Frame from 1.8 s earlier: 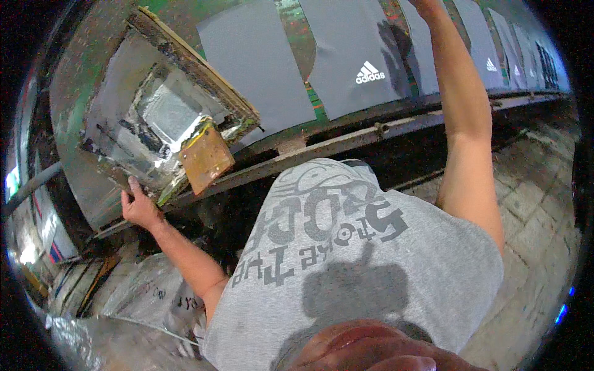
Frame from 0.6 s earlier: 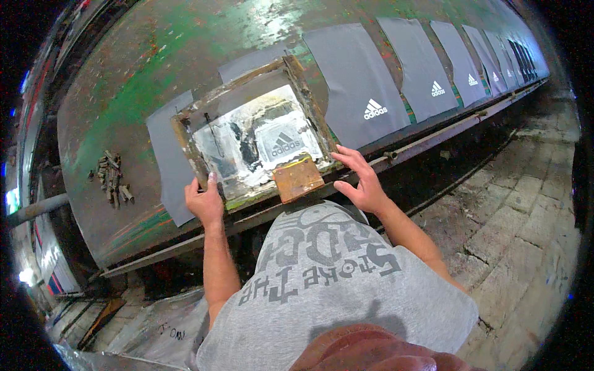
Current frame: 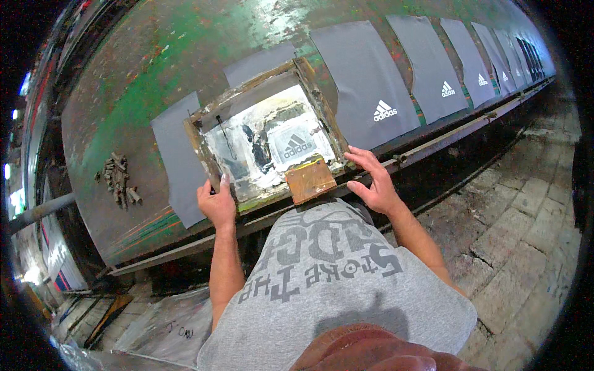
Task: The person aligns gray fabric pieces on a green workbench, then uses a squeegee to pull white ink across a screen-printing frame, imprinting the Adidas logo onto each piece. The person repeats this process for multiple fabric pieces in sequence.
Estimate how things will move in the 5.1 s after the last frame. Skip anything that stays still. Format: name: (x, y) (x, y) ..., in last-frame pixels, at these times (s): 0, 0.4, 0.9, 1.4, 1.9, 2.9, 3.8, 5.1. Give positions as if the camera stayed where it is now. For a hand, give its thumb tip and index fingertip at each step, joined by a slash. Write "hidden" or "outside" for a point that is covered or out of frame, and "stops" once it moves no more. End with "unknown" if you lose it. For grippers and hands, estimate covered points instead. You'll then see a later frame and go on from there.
wooden squeegee: (310, 180) (307, 181) (306, 175) (310, 153) (306, 141) (306, 158) (286, 152) (311, 159)
left hand: (225, 178)/(216, 177) (234, 186)/(206, 176) (256, 202)/(220, 178) (263, 202)/(229, 178) (264, 202)/(227, 177) (255, 201)/(220, 174) stops
right hand: (349, 185)/(348, 155) (325, 197)/(312, 184) (317, 185)/(300, 177) (313, 171)/(297, 160) (315, 154)/(295, 151) (318, 171)/(299, 165) (291, 160)/(275, 161) (320, 161)/(303, 161)

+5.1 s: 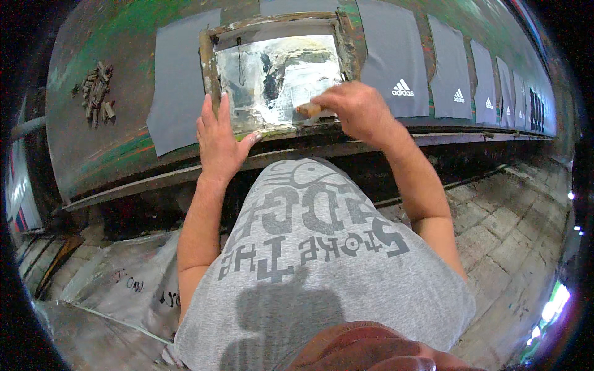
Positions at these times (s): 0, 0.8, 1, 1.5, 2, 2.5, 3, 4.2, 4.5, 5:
wooden screen-printing frame: (278, 76) (263, 75) (260, 76) (265, 74) (278, 72) (283, 67) (283, 58) outside stops
wooden squeegee: (316, 109) (320, 90) (321, 98) (316, 93) (313, 131) (318, 135) (319, 139) outside outside outside
left hand: (252, 135)/(224, 95) (253, 139)/(230, 98) (254, 141)/(232, 100) (252, 141)/(228, 99) (227, 109)/(205, 95) (224, 108)/(215, 108) (223, 112)/(211, 111) (149, 29)/(140, 48) (150, 22)/(144, 40) (151, 22)/(138, 37)
right hand: (332, 107)/(317, 101) (340, 89)/(325, 81) (336, 105)/(319, 93) (334, 96)/(317, 86) (330, 129)/(326, 110) outside outside/(322, 3) (422, 127)/(422, 117) (386, 153)/(386, 140) (355, 149)/(354, 138)

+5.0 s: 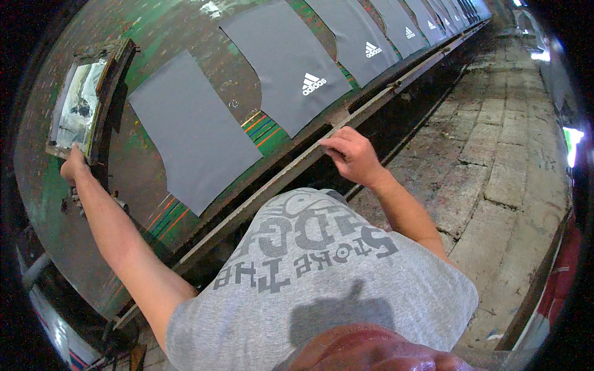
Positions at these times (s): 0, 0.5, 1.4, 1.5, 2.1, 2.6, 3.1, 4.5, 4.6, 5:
wooden screen-printing frame: (87, 102) (85, 142) (85, 142) (85, 142) (85, 142) (85, 142) (85, 142) (190, 123) (205, 132) (206, 134)
wooden squeegee: (104, 79) hidden hidden hidden hidden hidden hidden (256, 167) (269, 172) (268, 172)
gray fabric piece: (192, 132) (192, 132) (201, 130) (199, 131) (211, 134) (211, 133) (211, 118) (188, 65) stops
left hand: (74, 144)/(73, 163) (140, 202)/(142, 203) (194, 194)/(212, 199) (194, 191)/(228, 191) (203, 194)/(180, 179) (207, 198)/(201, 185) (144, 162)/(125, 161) (153, 183)/(142, 177) (172, 188)/(162, 182) (175, 188)/(165, 186)
right hand: (330, 151)/(322, 142) (308, 133)/(310, 130) (237, 128)/(248, 133) (229, 123)/(241, 127) (264, 140)/(267, 136) (270, 140)/(269, 136) (280, 137)/(279, 132) (301, 117)/(287, 97) (299, 123)/(286, 105) (295, 130)/(286, 109)

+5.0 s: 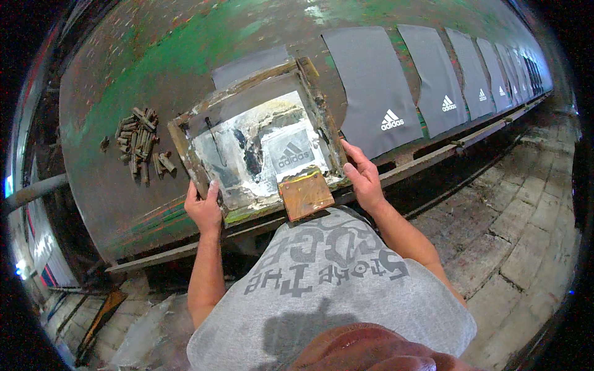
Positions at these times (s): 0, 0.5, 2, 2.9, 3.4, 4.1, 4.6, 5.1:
wooden squeegee: (305, 195) (303, 195) (304, 196) (301, 193) (300, 194) (300, 192) (295, 172) (300, 185)
left hand: (213, 180)/(204, 175) (210, 182)/(198, 178) (211, 183)/(199, 178) (210, 181)/(199, 177) (211, 181)/(192, 170) stops
right hand: (343, 166)/(341, 142) (336, 172)/(339, 141) (337, 174)/(341, 142) (337, 177)/(340, 140) (322, 216)/(307, 199) (319, 196)/(302, 187) (318, 166)/(297, 162) (318, 191)/(303, 182)

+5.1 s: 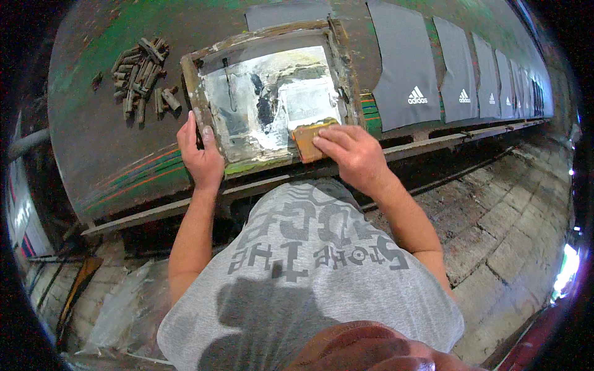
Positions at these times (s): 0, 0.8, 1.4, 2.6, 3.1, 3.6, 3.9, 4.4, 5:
wooden screen-printing frame: (269, 99) (267, 95) (266, 93) (267, 96) (268, 97) (269, 97) (270, 97) (270, 93) (165, 66)
wooden squeegee: (316, 141) (307, 106) (308, 99) (313, 130) (317, 150) (321, 149) (321, 151) (320, 152) (212, 99)
left hand: (215, 129)/(191, 112) (251, 167)/(210, 129) (246, 167)/(210, 128) (244, 170)/(207, 128) (225, 145)/(190, 128) (218, 130)/(205, 130) (221, 132)/(210, 132) (219, 135)/(203, 140) (136, 140)/(135, 139)
right hand: (333, 150)/(319, 139) (332, 113)/(316, 102) (329, 109)/(313, 101) (323, 138)/(312, 129) (333, 159)/(326, 144) (334, 45)/(331, 29) (276, 12)/(289, 12) (268, 6)/(288, 7) outside

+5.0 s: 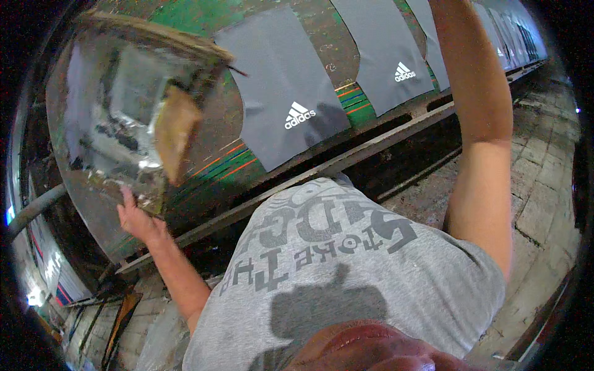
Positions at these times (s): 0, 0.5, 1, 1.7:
wooden screen-printing frame: (135, 107) (95, 151) (104, 161) (77, 174)
wooden squeegee: (176, 132) (119, 160) (126, 176) (82, 186)
left hand: (126, 186)/(126, 185) (104, 213)/(108, 209) (112, 217)/(114, 215) (104, 225)/(107, 217)

